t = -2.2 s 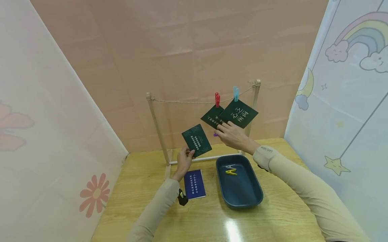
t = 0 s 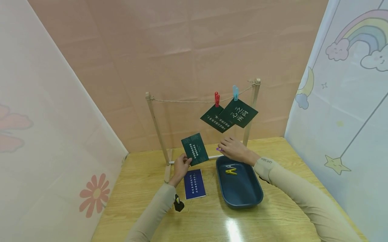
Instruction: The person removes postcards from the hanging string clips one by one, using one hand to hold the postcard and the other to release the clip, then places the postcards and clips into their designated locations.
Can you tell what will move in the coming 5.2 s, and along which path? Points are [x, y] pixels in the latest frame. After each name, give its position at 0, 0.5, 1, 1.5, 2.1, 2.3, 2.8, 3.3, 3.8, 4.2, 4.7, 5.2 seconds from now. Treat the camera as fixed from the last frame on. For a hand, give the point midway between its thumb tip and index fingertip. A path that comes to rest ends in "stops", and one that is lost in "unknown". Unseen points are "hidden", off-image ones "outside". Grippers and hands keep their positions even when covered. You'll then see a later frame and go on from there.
dark green postcard with small white text: [195, 149] [195, 152] [194, 157] [194, 160] [193, 163] [193, 165] [193, 170] [192, 175] [193, 179] [194, 181] stops
purple clothespin: [219, 149] [220, 151] [221, 153] [223, 156] [224, 160] [224, 162] [226, 167] [228, 172] [229, 176] stops
left hand: [192, 161] [191, 164] [192, 169] [191, 170] [190, 175] [189, 176] [189, 180] [189, 185] [188, 190] stops
right hand: [223, 151] [225, 153] [226, 155] [227, 157] [228, 162] [228, 164] [230, 168] [232, 174] [233, 179] stops

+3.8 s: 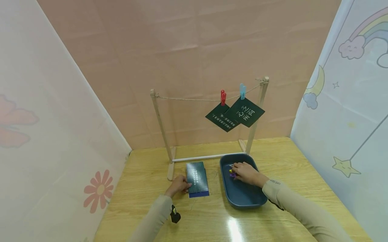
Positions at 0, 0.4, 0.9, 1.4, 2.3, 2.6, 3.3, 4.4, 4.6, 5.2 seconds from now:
dark green postcard with small white text: [196, 177] [197, 179] [198, 181] [199, 181] [199, 179] [198, 179] [203, 183] stops
left hand: [191, 188] [192, 190] [193, 191] [193, 189] [193, 189] [191, 189] [195, 181] [204, 171] [206, 169] [210, 165]
right hand: [238, 179] [237, 181] [237, 181] [239, 182] [240, 182] [240, 182] [239, 182] [235, 172] [235, 166] [233, 157]

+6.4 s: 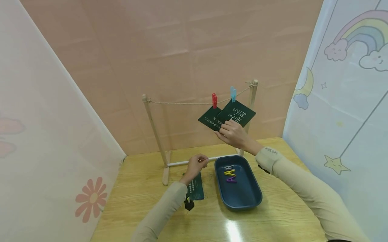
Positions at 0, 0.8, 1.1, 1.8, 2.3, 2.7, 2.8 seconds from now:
left hand: [211, 161] [213, 156] [215, 151] [217, 143] [218, 138] [218, 135] [219, 134]
right hand: [221, 134] [218, 107] [216, 101] [215, 95] stops

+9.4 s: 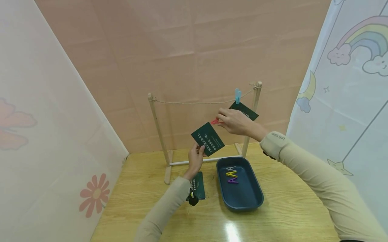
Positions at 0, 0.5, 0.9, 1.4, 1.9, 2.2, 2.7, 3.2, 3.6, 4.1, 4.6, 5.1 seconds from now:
dark green postcard with two long lines of white text: [208, 139] [206, 143] [203, 146] [203, 147] [201, 151] [201, 155] [200, 163] [198, 171] [197, 175] [195, 181] [194, 183] [193, 185]
red clothespin: [216, 122] [216, 126] [217, 131] [218, 138] [218, 145] [219, 149] [219, 156] [222, 163] [225, 166] [228, 173] [230, 179] [231, 184]
left hand: [207, 148] [205, 151] [202, 153] [202, 155] [199, 160] [197, 163] [196, 170] [194, 176] [192, 181] [190, 188] [188, 190] [188, 191]
right hand: [221, 122] [221, 127] [222, 132] [222, 140] [223, 147] [223, 152] [224, 159] [228, 165] [231, 170] [234, 176] [236, 181] [237, 186]

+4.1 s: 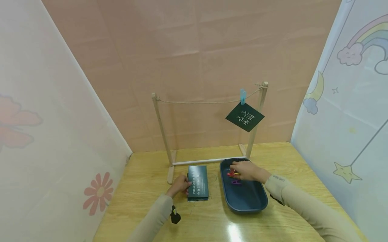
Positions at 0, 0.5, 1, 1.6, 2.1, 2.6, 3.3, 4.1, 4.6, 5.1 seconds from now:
red clothespin: [232, 174] [233, 180] [234, 185] [235, 188] stops
left hand: [193, 188] [191, 190] [191, 191] [191, 192] [191, 192] [191, 192] [190, 190] [196, 177] [204, 173] [208, 169]
right hand: [237, 177] [239, 183] [240, 187] [242, 191] [244, 193] [244, 192] [242, 193] [239, 183] [239, 173] [237, 161]

